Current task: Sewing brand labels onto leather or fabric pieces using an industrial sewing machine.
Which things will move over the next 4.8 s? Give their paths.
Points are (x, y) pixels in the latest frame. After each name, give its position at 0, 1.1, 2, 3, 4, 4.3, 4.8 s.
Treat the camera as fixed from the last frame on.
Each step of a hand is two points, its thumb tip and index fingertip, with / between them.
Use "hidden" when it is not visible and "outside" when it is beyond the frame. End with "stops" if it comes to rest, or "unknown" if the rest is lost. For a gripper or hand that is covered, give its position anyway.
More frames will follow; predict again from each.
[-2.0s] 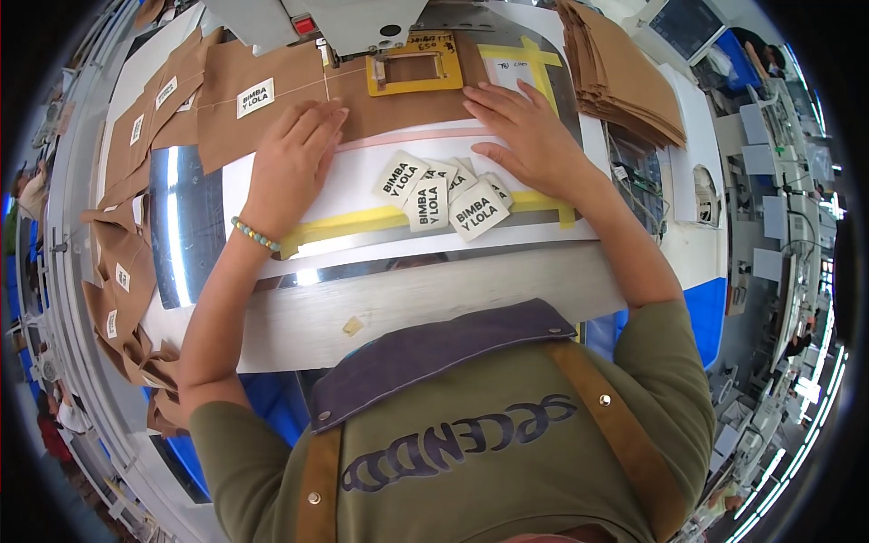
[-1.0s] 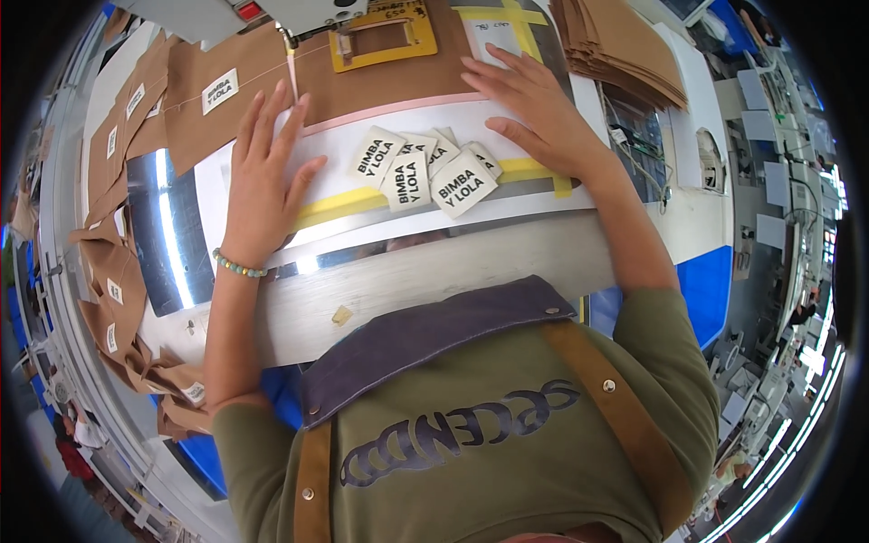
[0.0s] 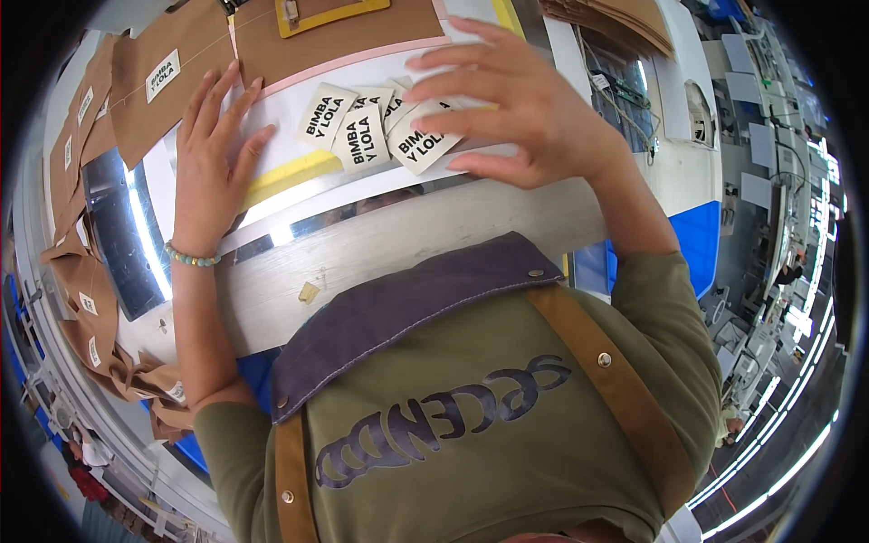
brown leather panel: (337, 33) (337, 33) (337, 33) (331, 30) (367, 2) (342, 17) (316, 30)
white BIMBA Y LOLA label: (422, 138) (325, 4) (330, 4) (331, 1) outside outside (291, 12)
left hand: (258, 128)/(259, 82) (323, 68)/(321, 16) (322, 54)/(315, 13) (265, 76)/(261, 37) (287, 61)/(289, 12) (290, 54)/(292, 11) (290, 51)/(301, 17)
right hand: (462, 145)/(426, 120) (356, 14)/(343, 7) (351, 39)/(352, 13) (344, 33)/(339, 9) outside outside outside

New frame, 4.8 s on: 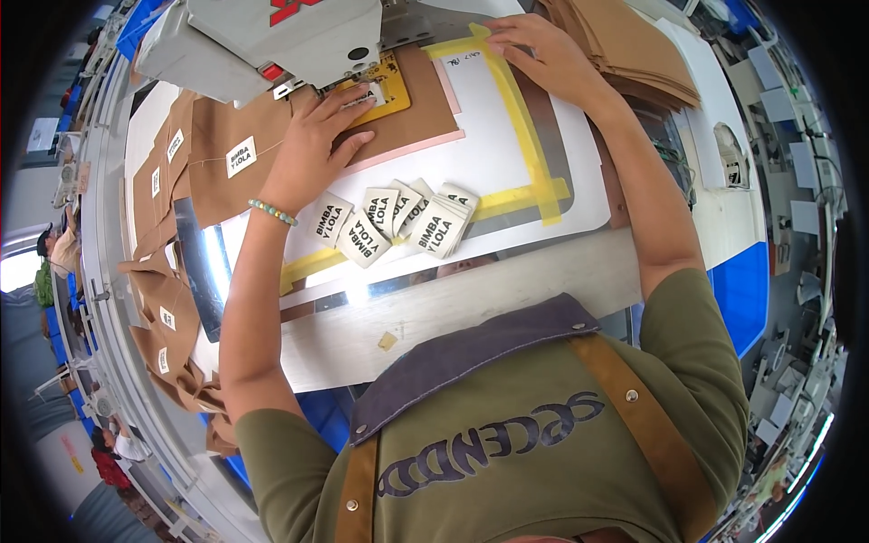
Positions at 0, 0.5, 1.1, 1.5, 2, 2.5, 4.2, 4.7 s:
brown leather panel: (384, 117) (383, 117) (372, 106) (366, 108) (397, 112) (291, 131) (254, 145) (254, 145)
brown leather panel: hidden hidden hidden hidden hidden hidden (582, 16) (503, 53)
white BIMBA Y LOLA label: (361, 98) (361, 97) (353, 86) (353, 86) (399, 87) (291, 133) (248, 143) (248, 143)
left hand: (364, 133)/(370, 102) (364, 133)/(370, 102) (331, 124)/(315, 100) (305, 157)/(296, 108) (338, 127)/(336, 121) (246, 192)/(245, 189) (400, 227)/(397, 175) (415, 190)/(427, 134)
right hand: (503, 49)/(492, 39) (505, 49)/(494, 40) (491, 59)/(484, 47) (450, 116)/(429, 90) (446, 126)/(440, 114) (494, 99)/(493, 93) (604, 22)/(602, 15) (461, 126)/(452, 118)

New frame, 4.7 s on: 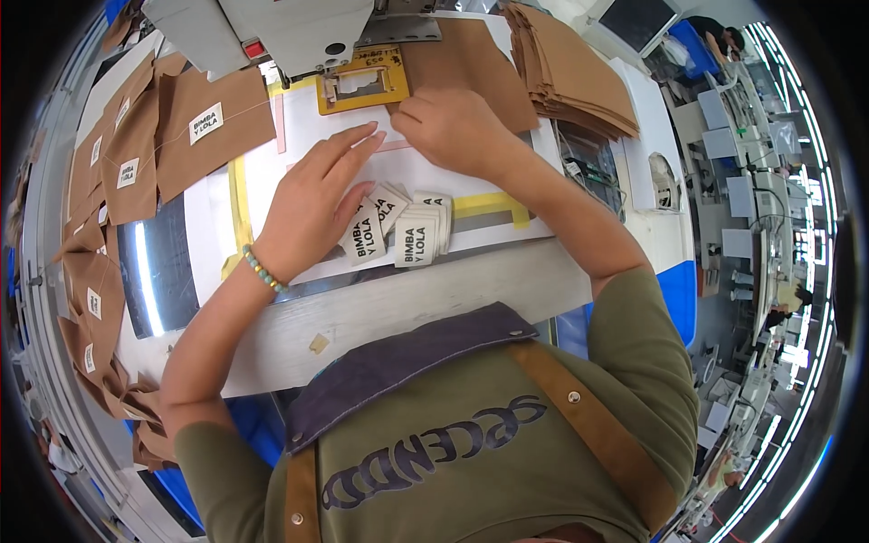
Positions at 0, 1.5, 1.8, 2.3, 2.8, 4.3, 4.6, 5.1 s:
brown leather panel: (464, 71) (362, 117) (363, 116) (358, 116) (356, 114) (351, 119) stops
white BIMBA Y LOLA label: (344, 214) (344, 214) (344, 214) (344, 214) (344, 214) (344, 214) (344, 214) (346, 117)
left hand: (361, 189)/(383, 134) (296, 190)/(300, 148) (295, 194)/(308, 153) (282, 189)/(291, 152) (296, 194)/(298, 151) (366, 249)/(367, 173) (335, 228)/(329, 151) (318, 200)/(303, 135)
right hand: (412, 134)/(405, 125) (452, 158)/(440, 107) (447, 165)/(433, 118) (449, 172)/(429, 130) (456, 174)/(435, 129) (405, 221)/(411, 172) (387, 203)/(380, 173) (381, 126)/(381, 119)

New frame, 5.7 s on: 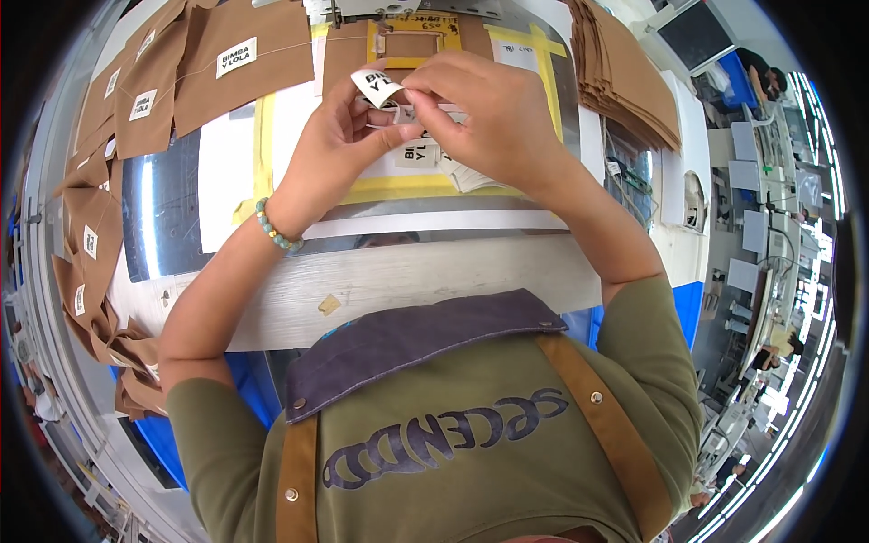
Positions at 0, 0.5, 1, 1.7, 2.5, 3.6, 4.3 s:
white BIMBA Y LOLA label: (377, 86) (419, 40) (406, 45) (413, 46) (399, 46) (400, 25) (406, 33)
brand label with black reverse: (394, 115) (400, 119) (415, 142) (412, 150) stops
white BIMBA Y LOLA label: hidden (370, 111) (387, 198) stops
left hand: (415, 126)/(394, 76) (361, 132)/(370, 121) (391, 151)/(420, 114) (391, 92)/(391, 51) (354, 269)/(375, 261) outside outside
right hand: (417, 98)/(413, 90) (451, 50)/(453, 43) (434, 61)/(431, 56) (464, 72)/(446, 53) (440, 66)/(407, 51) (426, 48)/(406, 42) (480, 68)/(462, 56)

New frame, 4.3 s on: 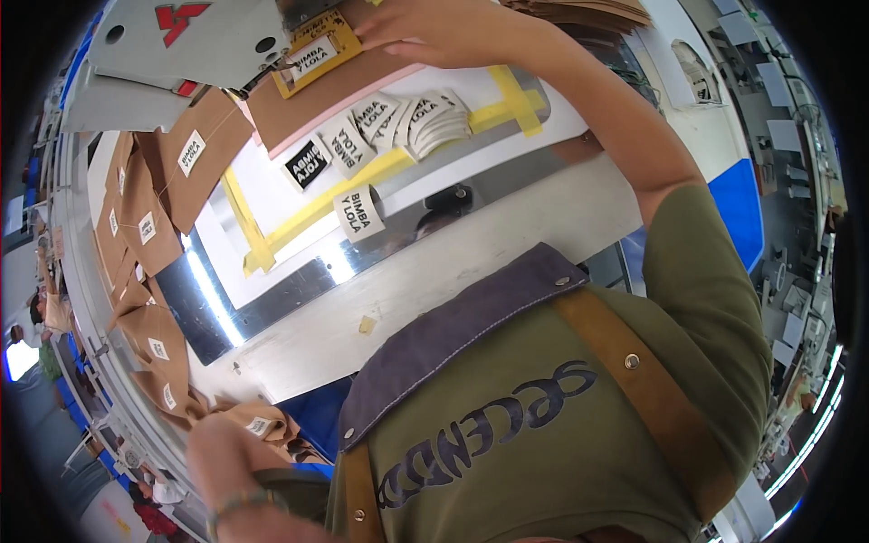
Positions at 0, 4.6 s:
brown leather panel: (197, 155) (145, 196)
white BIMBA Y LOLA label: (191, 152) (137, 189)
left hand: outside (148, 253)/(132, 241)

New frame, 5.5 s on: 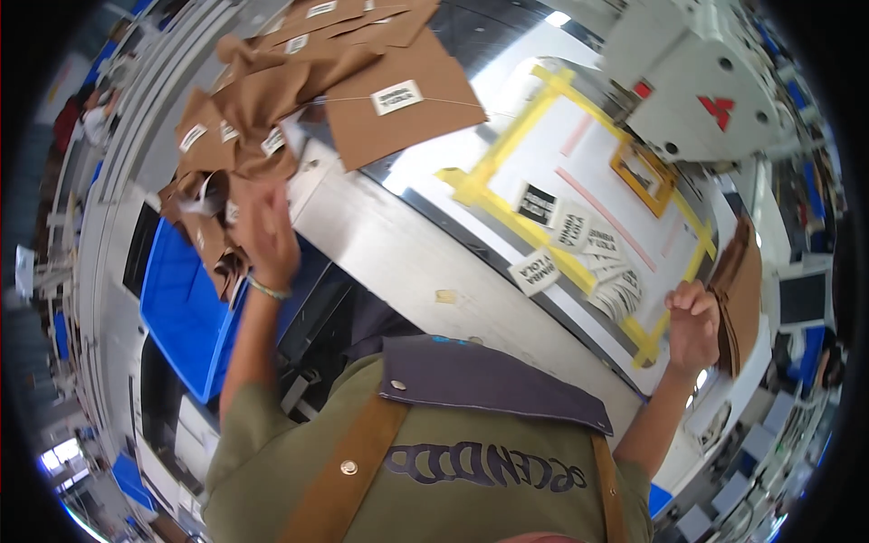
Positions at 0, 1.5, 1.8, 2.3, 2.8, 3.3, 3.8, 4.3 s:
left hand: (290, 191)/(286, 182) (434, 285)/(432, 279) (430, 285)/(428, 280) (438, 288)/(435, 283) (413, 271)/(414, 269) (410, 261)/(412, 259) (400, 232)/(404, 231) (315, 332)/(338, 312)
right hand: (714, 337)/(693, 316) (535, 402)/(539, 379) (536, 401)/(538, 379) (547, 385)/(547, 370) (531, 390)/(523, 369) (526, 389)/(521, 365) (517, 390)/(524, 362) unknown

